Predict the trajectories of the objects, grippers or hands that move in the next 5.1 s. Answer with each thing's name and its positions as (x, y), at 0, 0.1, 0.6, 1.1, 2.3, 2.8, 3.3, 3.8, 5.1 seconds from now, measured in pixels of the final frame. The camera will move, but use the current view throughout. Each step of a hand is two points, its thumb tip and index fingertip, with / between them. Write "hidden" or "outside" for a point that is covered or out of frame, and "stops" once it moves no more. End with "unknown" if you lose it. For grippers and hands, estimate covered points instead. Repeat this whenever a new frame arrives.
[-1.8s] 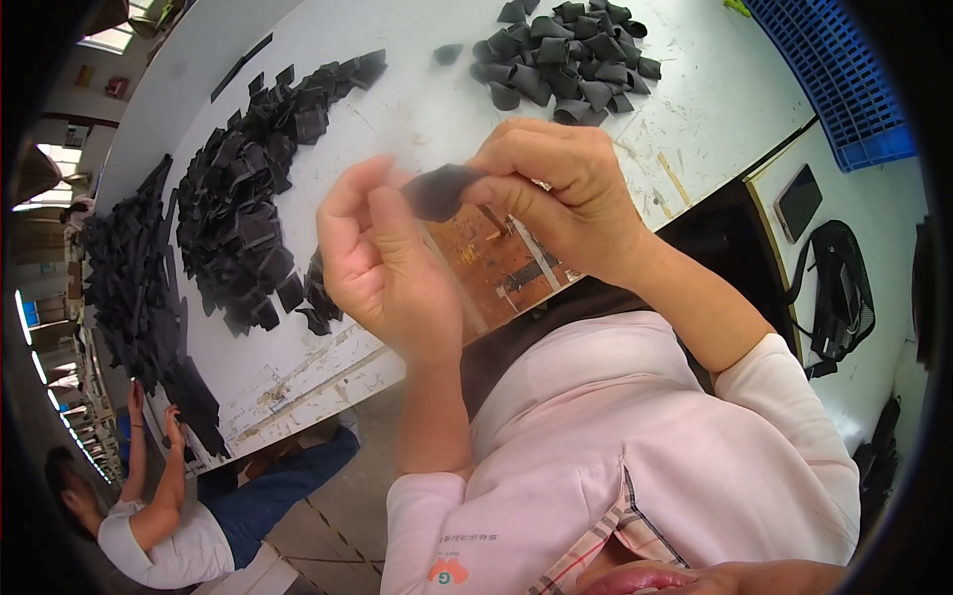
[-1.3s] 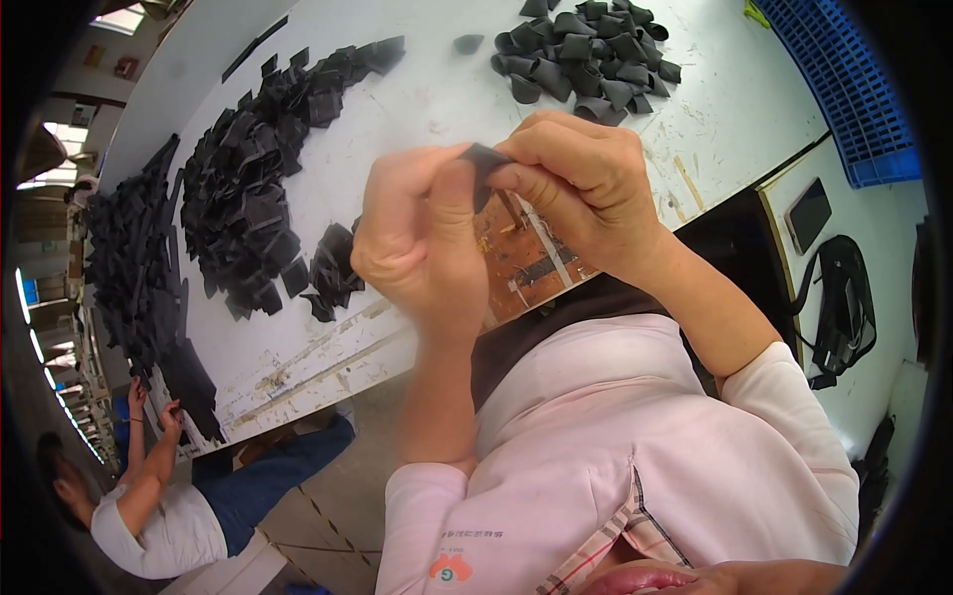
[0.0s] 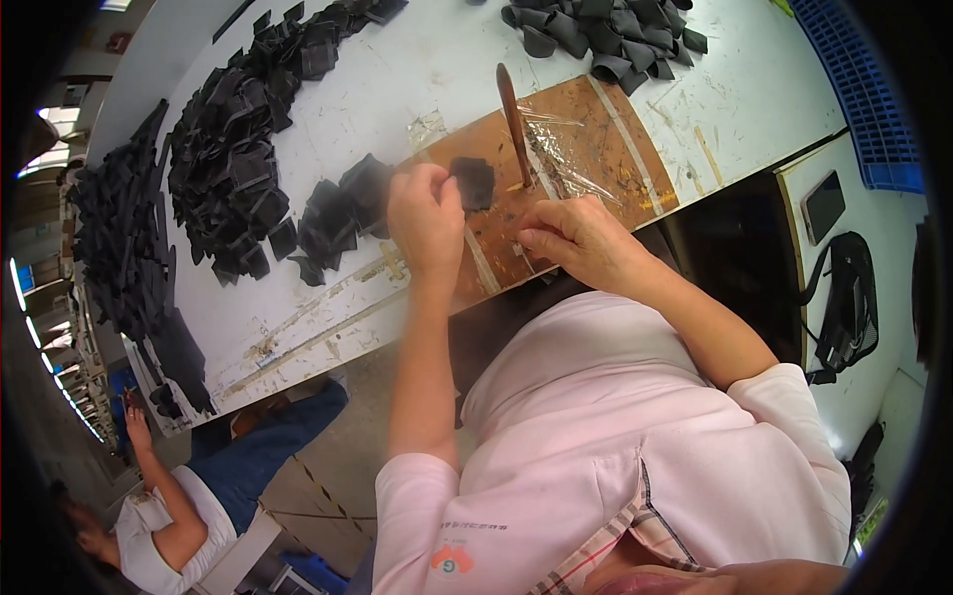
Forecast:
small black fabric sleeve: (472, 183) (474, 182) (524, 230) (516, 213) (485, 114) (506, 138) (477, 117) (486, 98) hidden
left hand: (451, 183)/(443, 179) (452, 187)/(448, 181) (482, 227)/(481, 207) (504, 226)/(503, 223) (431, 126)/(446, 91) (463, 91)/(460, 71) (404, 129)/(416, 109) (474, 109)/(465, 95) (478, 192)/(482, 188)
right hand: (529, 236)/(537, 238) (528, 233)/(537, 240) (521, 191)/(514, 207) (532, 217)/(540, 192) (495, 59)/(535, 121) (500, 172)/(521, 89) (537, 131)/(538, 109) (513, 123)/(503, 94) (537, 189)/(533, 227)

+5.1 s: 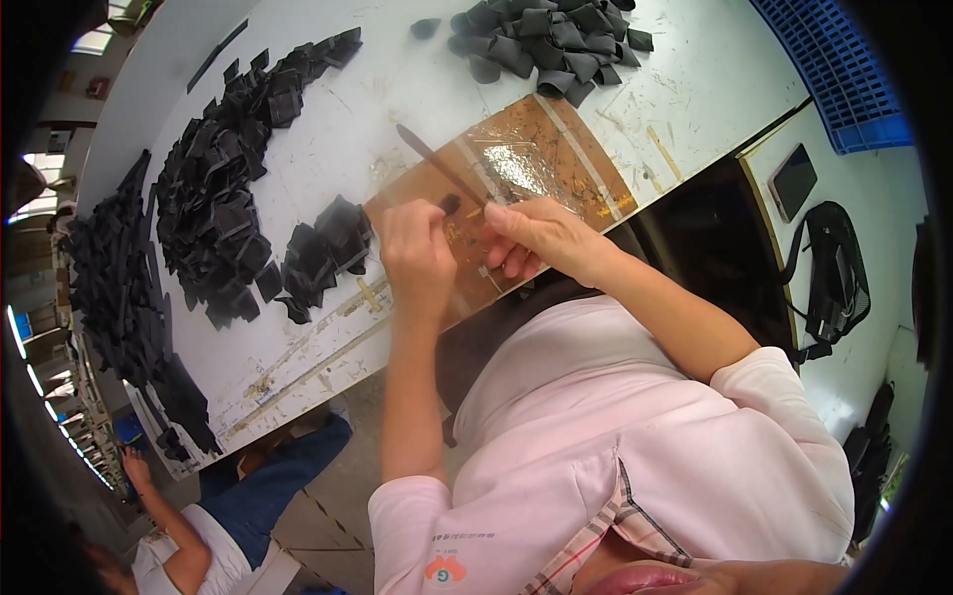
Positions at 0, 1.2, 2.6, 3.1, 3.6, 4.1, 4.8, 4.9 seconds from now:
small black fabric sleeve: (448, 205) (472, 230) (428, 168) (432, 151) (396, 174) (409, 92) hidden hidden
small black fabric sleeve: (401, 244) (401, 244) hidden hidden hidden (403, 243) (493, 250) (500, 252)
left hand: (436, 223)/(439, 219) (470, 230)/(463, 224) (379, 167)/(386, 150) (420, 156)/(400, 113) (351, 202)/(349, 177) (381, 214)/(368, 205) (468, 271)/(449, 248) (457, 260)/(458, 239)
right hand: (487, 214)/(491, 250) (491, 230)/(491, 219) (429, 116)/(442, 174) (441, 200)/(445, 130) (437, 173)/(434, 155) (479, 61)/(472, 78) (484, 215)/(481, 231) (488, 213)/(485, 224)

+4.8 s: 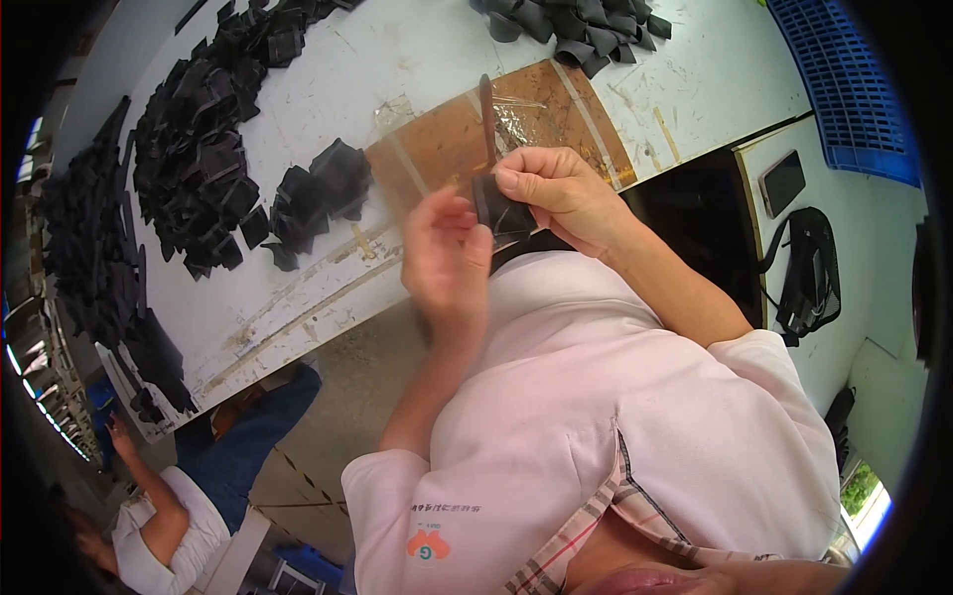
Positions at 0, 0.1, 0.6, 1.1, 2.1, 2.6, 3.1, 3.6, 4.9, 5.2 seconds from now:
small black fabric sleeve: (505, 207) (515, 209) (530, 227) (522, 202) (457, 117) (499, 114) (442, 123) (469, 116) outside hidden
bunch of black fabric pieces: (341, 176) (341, 176) (341, 176) (341, 176) (341, 176) (341, 176) (341, 176) (341, 176) (334, 167) (345, 156)
left hand: (483, 225)/(467, 200) (476, 213)/(477, 193) (484, 217)/(494, 208) (514, 189)/(509, 192) (406, 133)/(414, 92) (459, 113)/(433, 67) (389, 149)/(395, 131) (471, 120)/(460, 93) (377, 173)/(362, 166) (358, 178)/(357, 162)
right hand: (504, 171)/(498, 187) (511, 170)/(505, 181) (511, 190)/(511, 200) (522, 191)/(523, 179) (463, 50)/(469, 113) (494, 159)/(504, 86) (475, 137)/(482, 115) (495, 132)/(495, 115) outside (559, 109)/(547, 128)

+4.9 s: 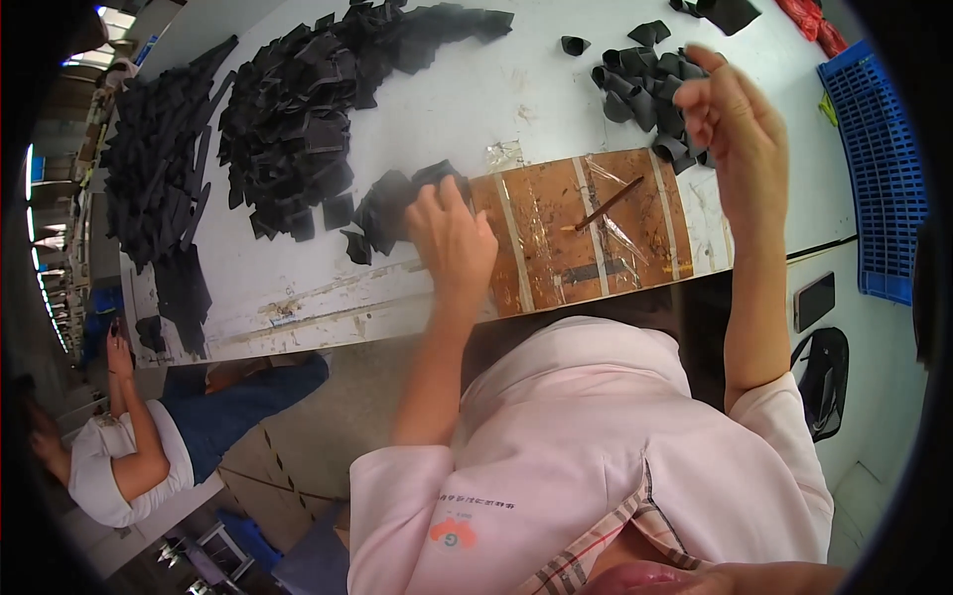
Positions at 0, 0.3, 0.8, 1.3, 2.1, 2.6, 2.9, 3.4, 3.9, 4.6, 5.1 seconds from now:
bunch of black fabric pieces: (439, 186) (447, 179) (537, 205) (555, 217) stops
small black fabric sleeve: hidden hidden hidden hidden (580, 255) (575, 259) (586, 250) (604, 187) (596, 196) (588, 179) (568, 179)
left hand: (473, 205)/(463, 193) (450, 202)/(454, 188) (519, 221)/(506, 195) (522, 212)/(523, 210) (573, 263)/(575, 252) (576, 258)/(571, 253) (576, 256)/(574, 222) (552, 176)/(568, 147) (547, 174)/(565, 159) (553, 176)/(556, 157) (518, 182)/(528, 167)
right hand: (729, 79)/(688, 74) (648, 197)/(632, 211) (627, 235)/(616, 246) (590, 260)/(597, 251) (597, 281)/(615, 279) (590, 269)/(594, 257) (604, 243)/(606, 244) (635, 150)/(636, 196) (612, 150)/(605, 193) (607, 206)/(626, 179) (613, 192)/(615, 184)

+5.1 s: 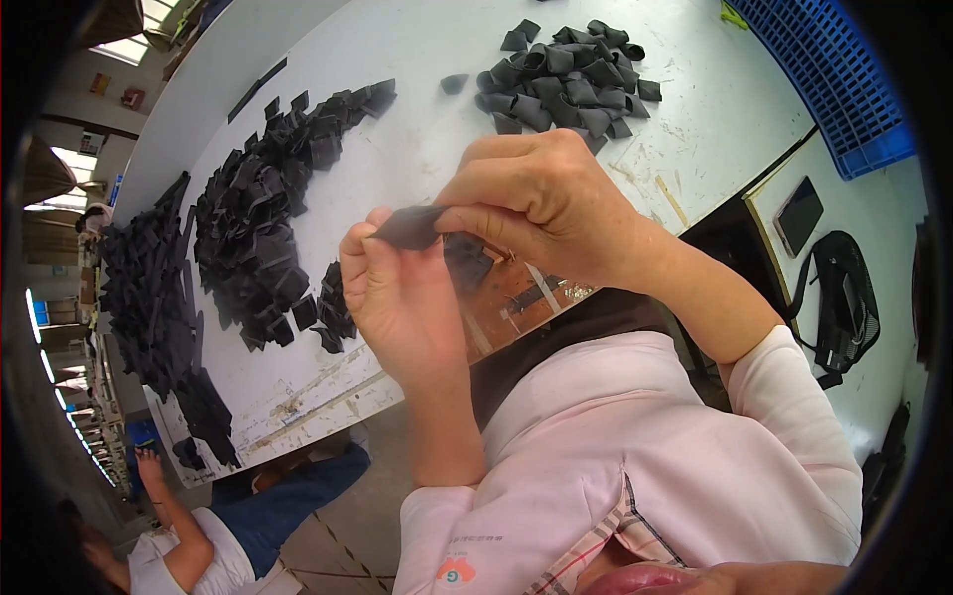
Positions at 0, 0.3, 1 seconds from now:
small black fabric sleeve: (408, 228) (436, 227) hidden
left hand: (367, 249)/(373, 232) (398, 251)/(394, 230) (445, 279)/(420, 266)
right hand: (455, 219)/(455, 211) (470, 221)/(470, 216) (520, 243)/(521, 256)

